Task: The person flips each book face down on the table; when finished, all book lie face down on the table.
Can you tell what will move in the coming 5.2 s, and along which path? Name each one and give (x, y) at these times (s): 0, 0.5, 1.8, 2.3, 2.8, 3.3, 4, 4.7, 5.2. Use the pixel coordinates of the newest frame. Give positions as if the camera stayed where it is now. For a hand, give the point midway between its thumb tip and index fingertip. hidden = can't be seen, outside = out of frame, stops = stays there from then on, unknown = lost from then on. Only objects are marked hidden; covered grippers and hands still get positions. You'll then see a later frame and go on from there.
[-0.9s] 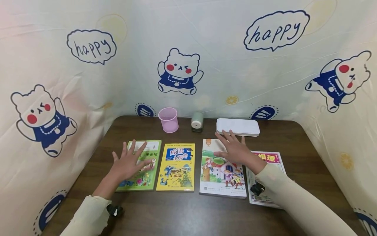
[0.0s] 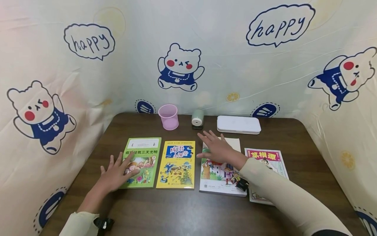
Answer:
left hand: (129, 161) (121, 169) (117, 174) (117, 174) (117, 174) (118, 176) (116, 172) (114, 166) (115, 162)

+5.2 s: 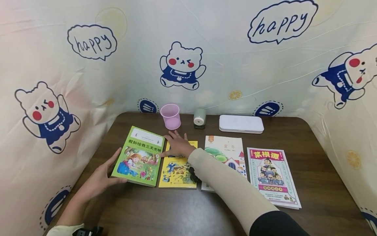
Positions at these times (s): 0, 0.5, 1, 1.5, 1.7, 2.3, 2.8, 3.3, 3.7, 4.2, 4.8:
green book: (140, 155) (141, 155) (141, 154) (142, 153) (143, 153) (145, 153) (145, 153) (144, 153) (140, 153) (140, 153) (148, 153)
left hand: (118, 163) (119, 161) (120, 161) (123, 161) (126, 161) (129, 162) (130, 162) (129, 163) (126, 165) (129, 167) (140, 169)

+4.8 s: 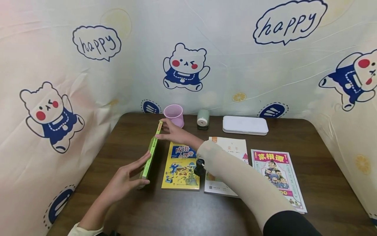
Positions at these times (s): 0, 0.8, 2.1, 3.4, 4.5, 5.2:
green book: (152, 153) (152, 158) (145, 162) stops
left hand: (145, 169) (149, 173) (149, 179) (150, 182) (153, 181) (153, 184)
right hand: (153, 128) (158, 134) (159, 143) (161, 147) (171, 147) (179, 149)

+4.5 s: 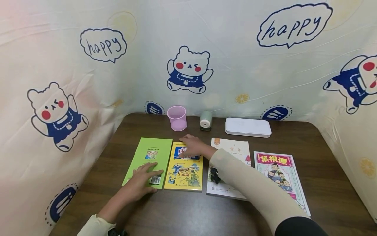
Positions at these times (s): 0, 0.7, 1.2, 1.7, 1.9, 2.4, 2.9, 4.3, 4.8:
left hand: (154, 181) (155, 183) (154, 183) (154, 183) (155, 182) (164, 181) (167, 182) (168, 174) (169, 168)
right hand: (173, 147) (181, 150) (188, 151) (192, 151) stops

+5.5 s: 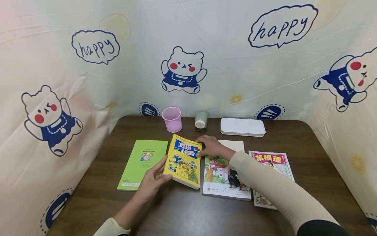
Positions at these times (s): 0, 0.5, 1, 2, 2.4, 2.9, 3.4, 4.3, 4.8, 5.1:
yellow book: (184, 161) (183, 159) (180, 158) (175, 157) (172, 158) (170, 158) (176, 158) (184, 160) stops
left hand: (165, 165) (164, 165) (163, 164) (162, 165) (161, 167) (163, 170) (170, 171) (182, 170) (183, 175) (185, 176)
right hand: (190, 148) (186, 146) (179, 141) (166, 131) (166, 130) (167, 131) (173, 132) (185, 135) (189, 139) (191, 140)

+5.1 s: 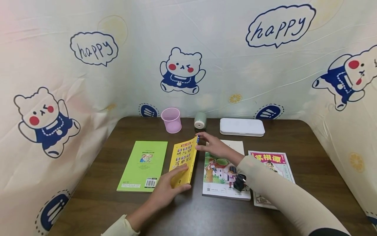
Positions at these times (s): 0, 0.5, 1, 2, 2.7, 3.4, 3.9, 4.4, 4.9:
left hand: (184, 177) (189, 181) (190, 185) (186, 187) unknown
right hand: (190, 140) (192, 146) (193, 148) (192, 150) (198, 148) (214, 146) (225, 146) (235, 146) (235, 147)

